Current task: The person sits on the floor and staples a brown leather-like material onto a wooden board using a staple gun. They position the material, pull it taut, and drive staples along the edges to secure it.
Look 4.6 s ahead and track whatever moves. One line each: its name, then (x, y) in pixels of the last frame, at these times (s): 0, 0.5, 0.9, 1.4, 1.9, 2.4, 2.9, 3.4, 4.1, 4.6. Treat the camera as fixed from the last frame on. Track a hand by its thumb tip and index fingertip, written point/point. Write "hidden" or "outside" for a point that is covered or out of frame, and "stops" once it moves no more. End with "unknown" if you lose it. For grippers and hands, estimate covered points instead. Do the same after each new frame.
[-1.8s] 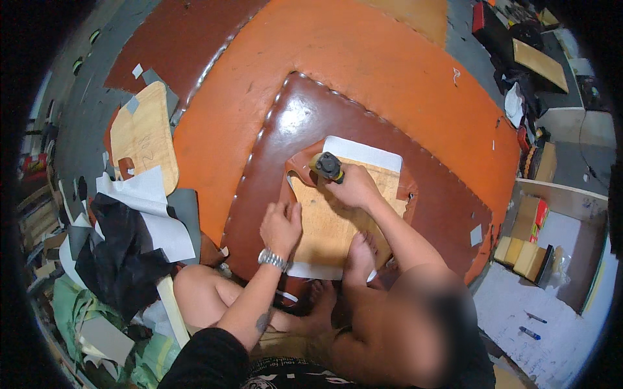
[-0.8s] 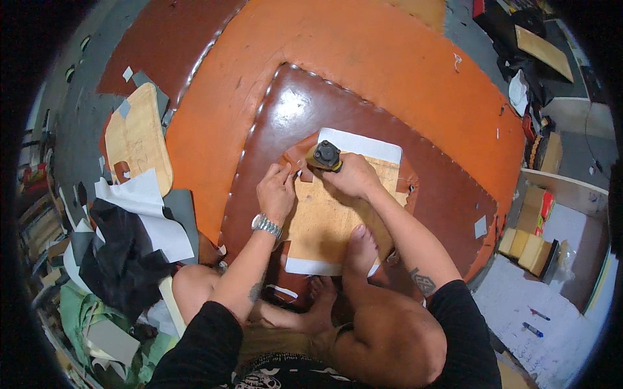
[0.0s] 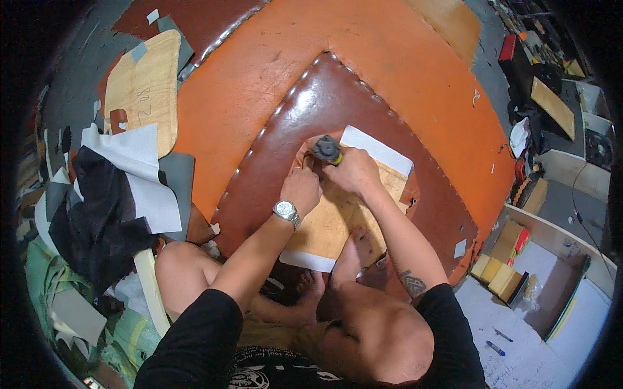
yellow and black staple gun: (326, 151) (334, 148) (328, 147) (327, 143) (328, 144) (332, 149) (322, 159) (324, 165) (314, 173) (377, 201)
left hand: (313, 187)/(308, 171) (305, 172)/(297, 156) (302, 169)/(303, 165) (308, 173)/(294, 164) (307, 166)/(305, 164) (322, 189)/(318, 191) (321, 195)/(317, 197) (317, 199)/(293, 174) (314, 212)/(304, 209) (259, 230)/(256, 221)
right hand: (325, 167)/(338, 163) (329, 166)/(340, 162) (324, 165)/(339, 166) (324, 165)/(337, 164) (324, 164)/(338, 164) (328, 167)/(338, 162) (326, 179)/(336, 168) (325, 184)/(337, 177) (319, 191)/(332, 183) (368, 211)/(375, 205)

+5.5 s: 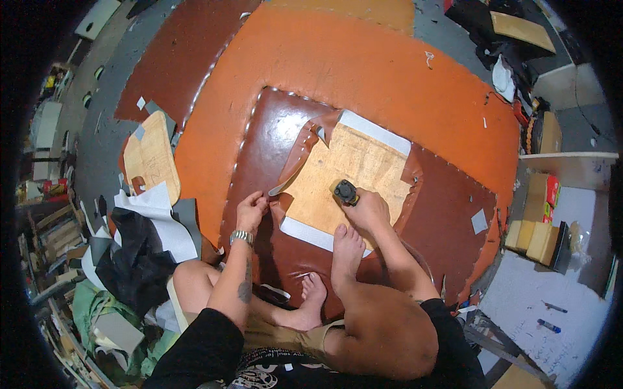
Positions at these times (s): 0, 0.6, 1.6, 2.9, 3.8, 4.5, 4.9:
yellow and black staple gun: (345, 193) (357, 176) (357, 176) (289, 206) (336, 179) (301, 167) (296, 187)
left hand: (269, 200)/(264, 192) (283, 208)/(277, 210) (294, 224)/(282, 201) (297, 229)/(287, 215) (291, 193)/(289, 197) (309, 220)/(296, 195) (307, 221)/(302, 216)
right hand: (344, 204)/(352, 197) (291, 201)/(301, 192) (287, 206)/(300, 206) (295, 219)/(305, 210) (336, 196)/(344, 188) (302, 184)/(318, 180) (298, 202)/(315, 197)

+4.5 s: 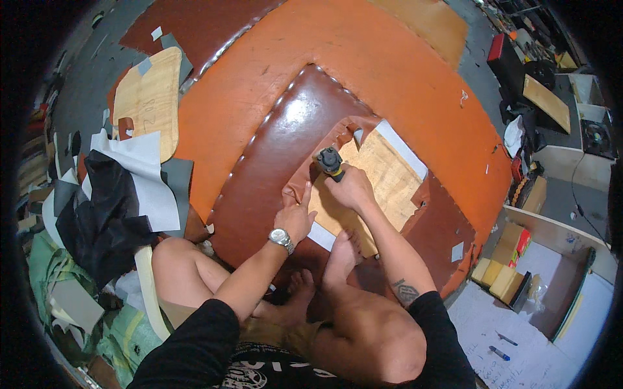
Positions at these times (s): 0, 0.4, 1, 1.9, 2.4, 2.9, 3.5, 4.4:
yellow and black staple gun: (329, 162) (317, 181) (340, 184) (429, 262) stops
wooden board with brown leather cover: (359, 185) (358, 184) (359, 184) (517, 309) (475, 286) outside hidden hidden
left hand: (313, 214)/(305, 185) (309, 215)/(303, 208) (312, 216)/(305, 195) outside (368, 371)/(410, 346) (279, 320)/(289, 291) (68, 340)/(73, 340) outside/(180, 343)
right hand: (324, 179)/(337, 179) (314, 197)/(329, 195) (335, 200)/(344, 194) (414, 213)/(422, 216) (409, 184)/(414, 186) (468, 190)/(466, 186) outside (485, 330)/(506, 305)

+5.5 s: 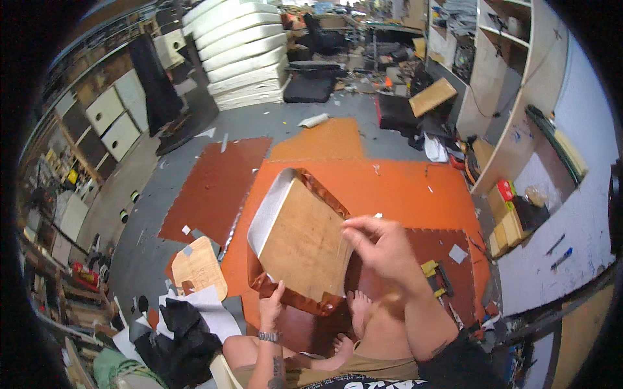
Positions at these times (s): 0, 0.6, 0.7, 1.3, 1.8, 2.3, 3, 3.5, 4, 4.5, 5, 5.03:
yellow and black staple gun: (435, 277) (435, 277) (435, 277) (435, 277) (435, 277) (435, 277) (432, 274) (420, 277) (344, 266) (402, 284) (408, 293) (408, 293)
wooden board with brown leather cover: (300, 243) (340, 252) (340, 252) (334, 248) (343, 251) (346, 253) (332, 244) (322, 243) (328, 243) (332, 256) (353, 255) (352, 256)
left hand: (281, 285)/(279, 276) (302, 298)/(302, 281) (305, 288)/(305, 268) (297, 275)/(293, 261) (301, 253)/(310, 260) (308, 258)/(310, 266) (310, 262)/(304, 254) (314, 261)/(304, 252) (316, 266)/(307, 252) (307, 277)/(302, 269) (333, 241)/(334, 221) (331, 241)/(334, 221)
right hand: (348, 237)/(346, 232) (319, 241)/(323, 264) (308, 243)/(318, 264) (306, 253)/(303, 266) (313, 259)/(312, 274) (312, 260)/(309, 274) (425, 278)/(436, 271) (411, 286)/(426, 276) (343, 281)/(344, 270) (388, 288)/(397, 282) (338, 247)/(339, 246) (338, 246)/(339, 245)

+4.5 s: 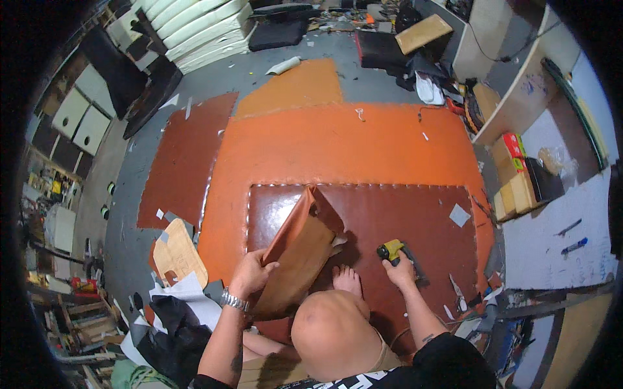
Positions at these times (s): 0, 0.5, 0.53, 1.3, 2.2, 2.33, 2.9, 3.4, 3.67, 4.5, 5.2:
yellow and black staple gun: (396, 256) (404, 266) (404, 266) (404, 266) (404, 266) (404, 266) (404, 266) (404, 266) (404, 266) (404, 266) (397, 262)
wooden board with brown leather cover: (297, 255) (306, 259) (306, 259) (304, 261) (305, 253) (305, 254) (314, 258) (310, 259) (307, 260) (302, 255) (305, 250)
left hand: (281, 263)/(275, 252) (307, 217)/(306, 191) (305, 217)/(306, 191) (309, 229)/(301, 198) (305, 211)/(308, 192) (305, 213)/(310, 193) (323, 231)/(316, 219) (319, 226)/(326, 196) (309, 229)/(323, 202) (318, 197)/(317, 191) (320, 198)/(309, 194)
right hand: (380, 260)/(391, 251) (313, 225)/(315, 221) (313, 224)/(315, 220) (309, 201)/(302, 221) (317, 213)/(326, 197) (313, 217)/(322, 199) (328, 212)/(337, 213) (329, 215)/(333, 220) (328, 216)/(332, 218) (324, 221)/(324, 218) (392, 275)/(404, 253)

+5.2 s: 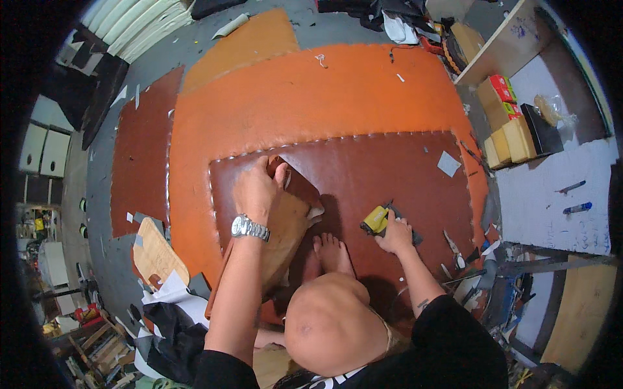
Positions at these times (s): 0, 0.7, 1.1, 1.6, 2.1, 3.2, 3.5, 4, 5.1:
yellow and black staple gun: (385, 223) (322, 182) (321, 185) (343, 191) (382, 226) (371, 224) (318, 207) (298, 193) (291, 236)
wooden board with brown leather cover: (275, 231) (278, 230) (281, 231) (276, 233) (268, 243) (278, 235) (278, 232) (279, 236) (272, 247)
left hand: (282, 167)/(268, 164) (282, 174)/(273, 168) (283, 178)/(274, 169) (280, 203)/(263, 173) (238, 244)/(251, 252) (266, 188)/(255, 180) (269, 188)/(257, 178) (267, 194)/(252, 178) (255, 240)/(242, 210)
right hand: (381, 236)/(391, 210) (310, 196)/(312, 187) (311, 199)/(310, 187) (334, 206)/(343, 190) (280, 198)/(274, 201) (371, 243)/(379, 217) (329, 218)/(330, 202) (301, 208)/(301, 196) (292, 246)/(295, 230)

